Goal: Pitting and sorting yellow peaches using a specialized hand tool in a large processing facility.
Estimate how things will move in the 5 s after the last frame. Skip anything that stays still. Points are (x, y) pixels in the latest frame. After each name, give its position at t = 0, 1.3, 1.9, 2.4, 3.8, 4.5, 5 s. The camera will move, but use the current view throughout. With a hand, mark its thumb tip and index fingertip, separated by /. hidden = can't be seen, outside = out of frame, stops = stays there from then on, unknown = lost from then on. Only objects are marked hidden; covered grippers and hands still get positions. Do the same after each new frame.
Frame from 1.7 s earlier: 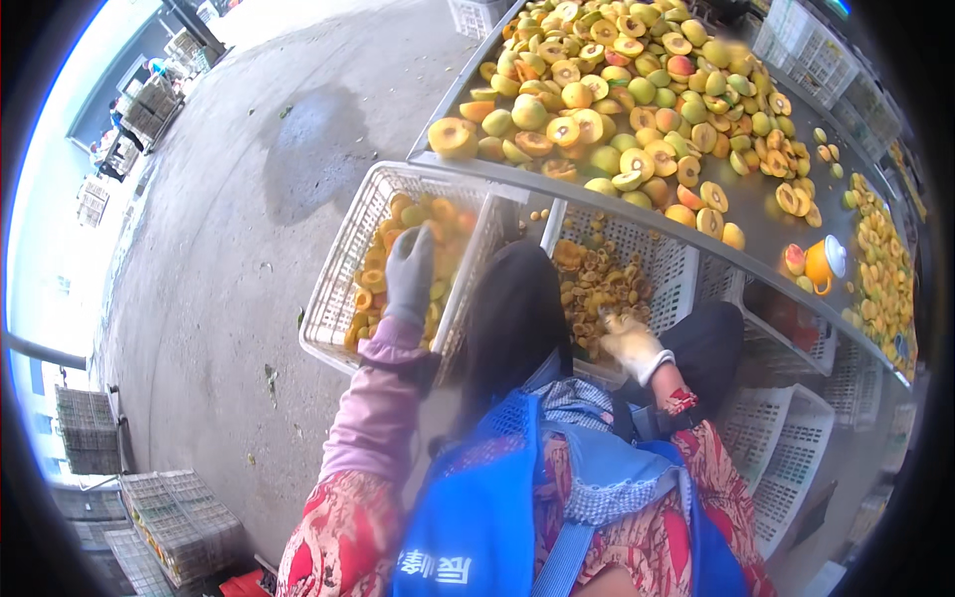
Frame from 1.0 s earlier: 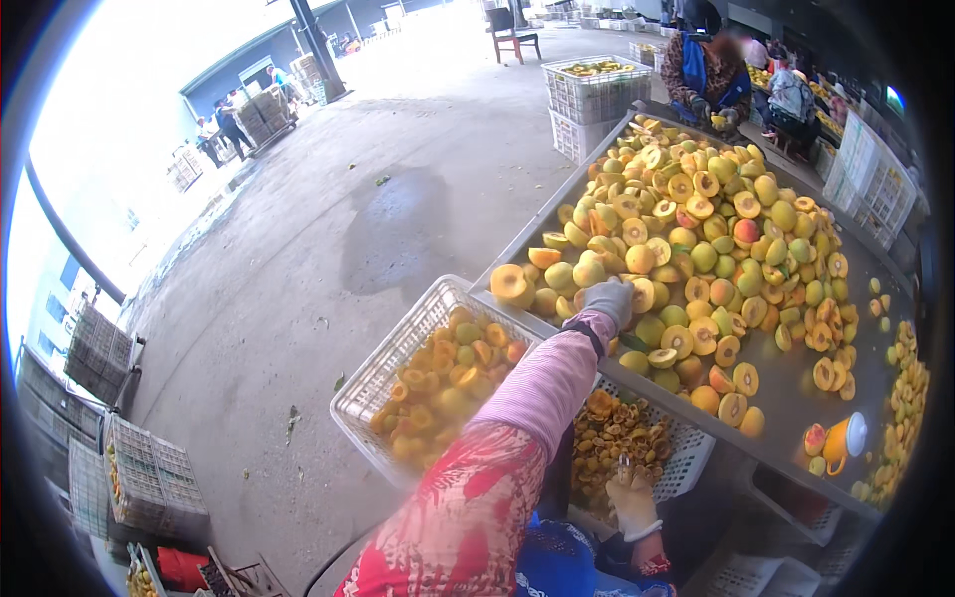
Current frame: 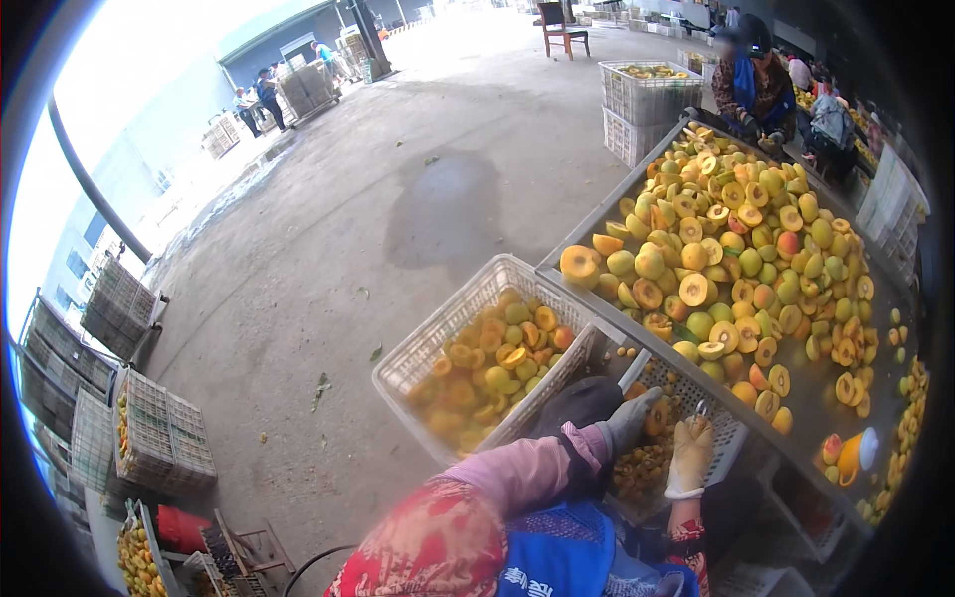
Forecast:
metal pitting tool: (698, 413) hidden hidden hidden (650, 437) (676, 410) (657, 436)
left hand: (664, 395)/(669, 401) (648, 392)/(652, 399) (640, 389)/(646, 395) (646, 394)/(651, 398) (648, 403)/(654, 398) (664, 412)/(668, 404) (643, 431)/(646, 422)
right hand: (684, 420)/(690, 415) (628, 437)/(627, 436) (620, 437)/(619, 445) (626, 446)/(624, 453) (636, 461)/(638, 466) (668, 418)/(659, 417) (649, 453)/(664, 443)

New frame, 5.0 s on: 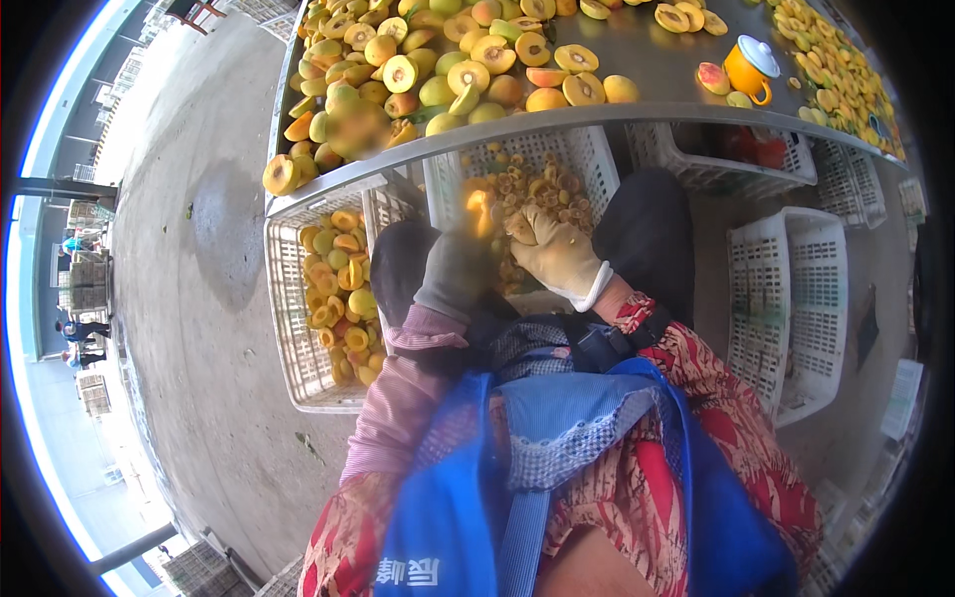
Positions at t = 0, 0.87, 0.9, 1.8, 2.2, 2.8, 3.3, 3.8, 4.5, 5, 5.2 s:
metal pitting tool: (507, 224) hidden hidden hidden (501, 226) (529, 214) hidden hidden hidden hidden hidden
yellow peach half: (479, 209) (484, 239) (481, 240) (485, 249) (482, 235) (309, 283) hidden hidden hidden hidden hidden
yellow peach half with brown pit: (361, 124) (361, 124) (361, 124) (361, 124) (361, 124) (361, 124) (369, 120) (433, 185) (464, 223) (469, 228) (475, 221)
left hand: (493, 231)/(491, 220) (477, 235)/(481, 224) (476, 236)/(481, 225) (486, 254)/(496, 246) (484, 246)/(482, 230) (322, 282)/(301, 274) (381, 118)/(352, 116) (445, 177)/(442, 165) (422, 206)/(458, 204) (447, 213)/(471, 214) (451, 199)/(486, 215)
right hand: (516, 246)/(523, 223) (527, 241)/(527, 230) (526, 240)/(525, 230) (536, 238)/(542, 229) (515, 239)/(521, 223) (532, 237)/(539, 222) (521, 246)/(531, 230) (472, 199)/(474, 194) (478, 252)/(502, 240) (490, 256)/(497, 266) (490, 266)/(501, 274)

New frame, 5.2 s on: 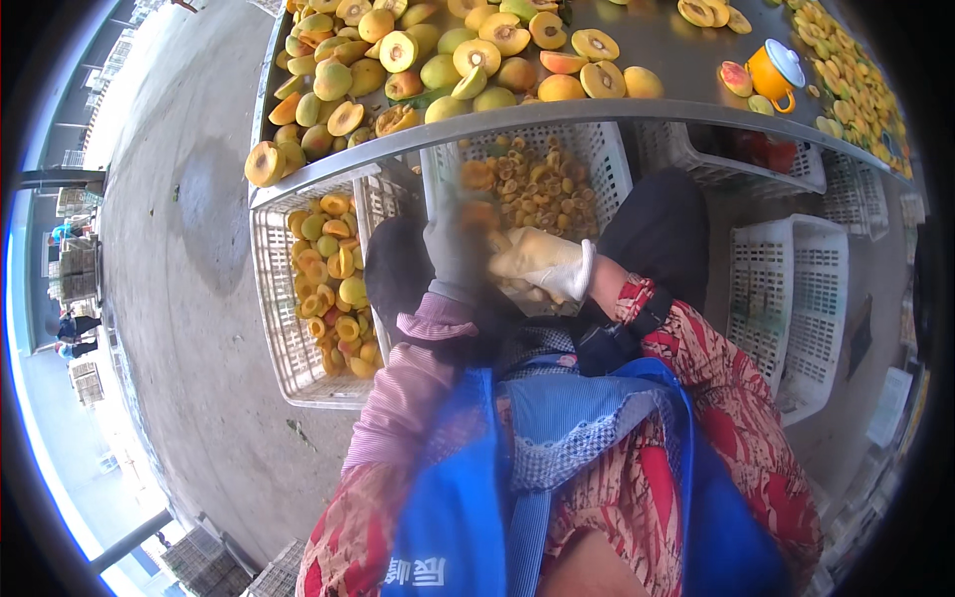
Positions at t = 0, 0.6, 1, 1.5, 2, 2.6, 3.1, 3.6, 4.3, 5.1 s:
metal pitting tool: hidden hidden (541, 175) (507, 217) hidden hidden hidden hidden hidden hidden
yellow peach half with brown pit: (477, 218) (492, 208) (473, 217) (458, 210) (479, 227) (486, 245) (456, 241) (477, 234) (475, 240) hidden
left hand: (452, 193)/(488, 210) (466, 176)/(500, 186) (463, 204)/(478, 185) (457, 208)/(454, 188) (471, 221)/(479, 208) (481, 235)/(489, 221) (480, 241)/(475, 221) (501, 226)/(493, 209) (472, 227)/(477, 219) (359, 258)/(341, 244)
right hand: (493, 269)/(505, 277) (504, 253)/(515, 266) (536, 208)/(540, 208) (523, 246)/(528, 216) (520, 239)/(527, 223) (528, 224)/(535, 210) (525, 208)/(535, 194) (555, 215)/(558, 205) (519, 243)/(524, 224) (498, 83)/(496, 74)

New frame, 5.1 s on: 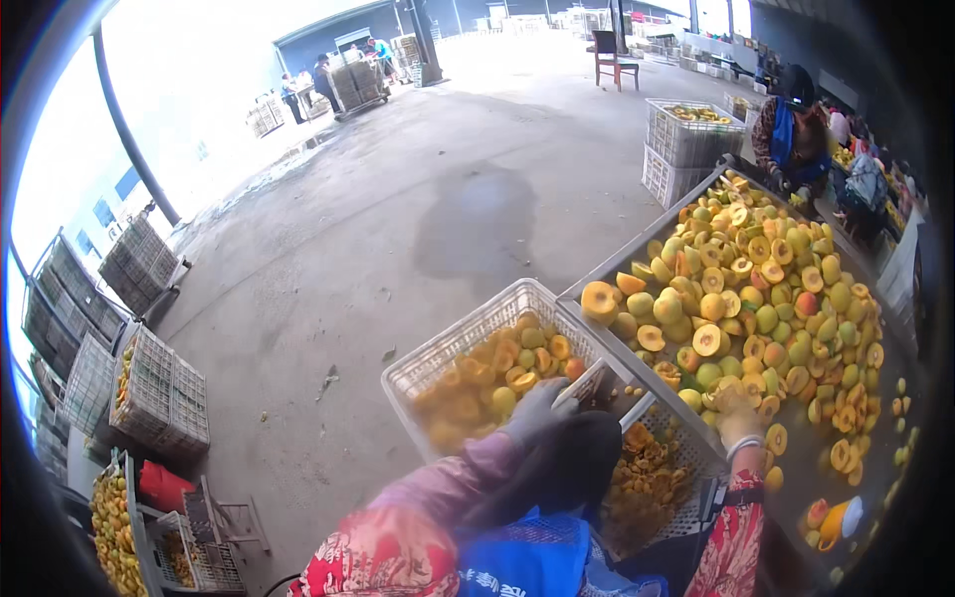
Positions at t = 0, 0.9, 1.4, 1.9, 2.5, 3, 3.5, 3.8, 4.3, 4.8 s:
metal pitting tool: hidden hidden (660, 445) (641, 471) (637, 474) (639, 472) hidden hidden hidden hidden
green-yellow peach half: hidden hidden (650, 437) (640, 442) (641, 460) (643, 457) (645, 454) (644, 456) (638, 464) (640, 482)
left hand: (576, 403)/(571, 382) (658, 423)/(666, 420) (650, 427)/(659, 427) (643, 420)/(659, 433) (650, 446)/(656, 446) (649, 437)/(653, 449) (649, 432)/(653, 446) (655, 447)/(651, 452) (645, 432)/(647, 451) (657, 454)/(653, 472)
right hand: (722, 405)/(725, 399) (711, 384)/(718, 386) (649, 461)/(659, 454) (631, 488)/(633, 490) (625, 480)/(636, 481) (627, 482)/(639, 482) (621, 478)/(632, 474) (621, 481)/(631, 477) (613, 486)/(618, 483) (628, 502)/(618, 511)

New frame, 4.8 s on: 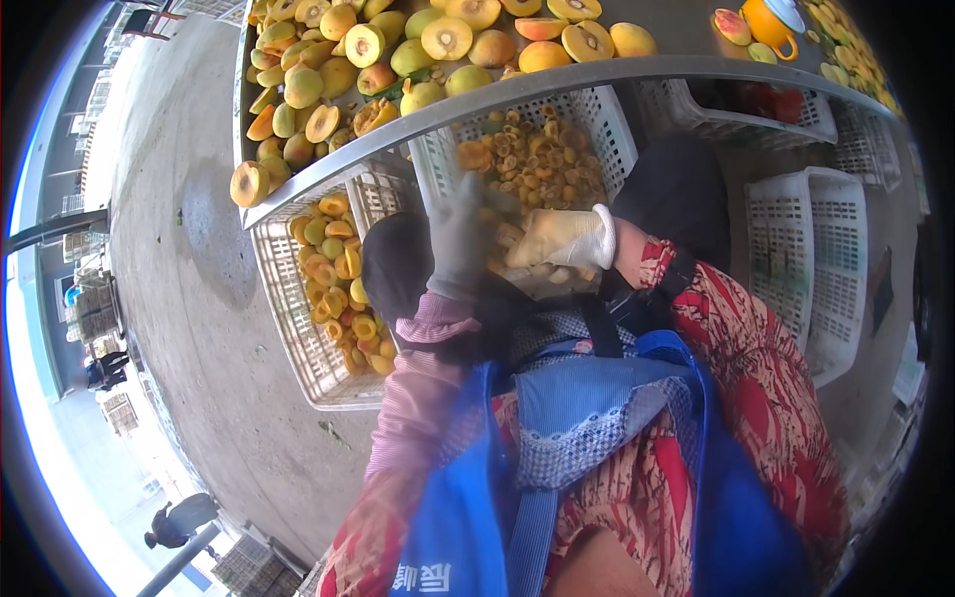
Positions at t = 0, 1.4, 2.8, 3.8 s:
metal pitting tool: hidden (545, 182) (490, 207) hidden
yellow peach half: (446, 39) (481, 18) (470, 198) (480, 207)
left hand: (476, 183)/(500, 197) (477, 36)/(468, 5) (434, 179)/(459, 166) (483, 189)/(485, 181)
right hand: (515, 258)/(522, 273) (543, 219)/(540, 204) (496, 239)/(498, 224) (504, 249)/(509, 240)

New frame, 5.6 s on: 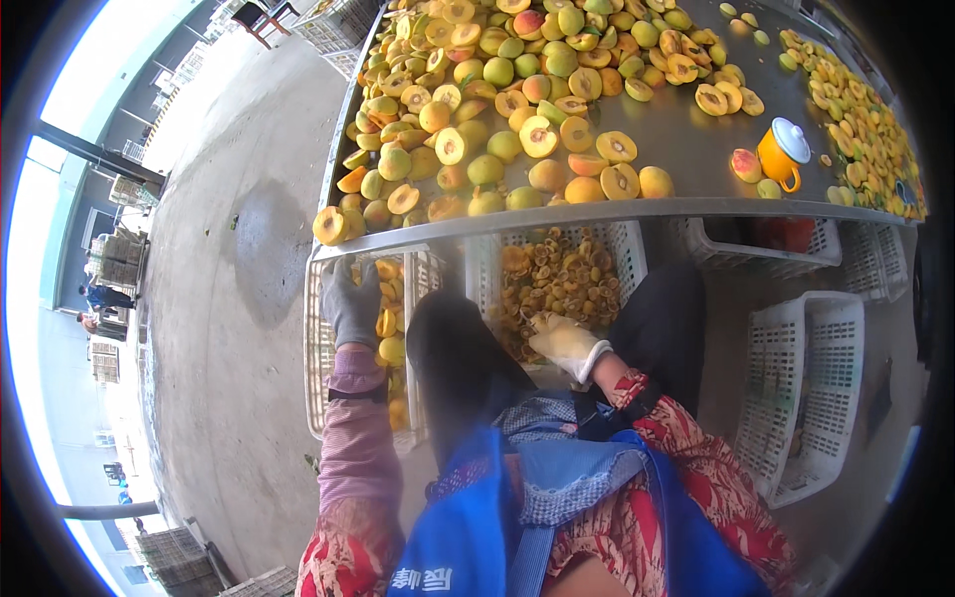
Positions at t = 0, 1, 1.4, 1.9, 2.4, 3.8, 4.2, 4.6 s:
metal pitting tool: hidden hidden (531, 284) (564, 264) (512, 292) hidden hidden hidden
pale yellow peach half: (451, 145) (505, 225) (500, 277) (529, 290) (491, 282) (513, 299) stops
left hand: (376, 257)/(362, 254) (496, 222)/(478, 197) (474, 260)/(496, 254) (524, 274)/(533, 271) (472, 268)/(491, 256) (497, 275)/(508, 275) (499, 268)/(521, 277) (497, 271)/(515, 269)
right hand: (540, 340)/(538, 330) (552, 269)/(550, 253) (529, 309)/(541, 307) (555, 285)/(554, 274) (519, 318)/(520, 313) (516, 339)/(530, 328) (518, 346)/(523, 354) (513, 335)/(524, 341)

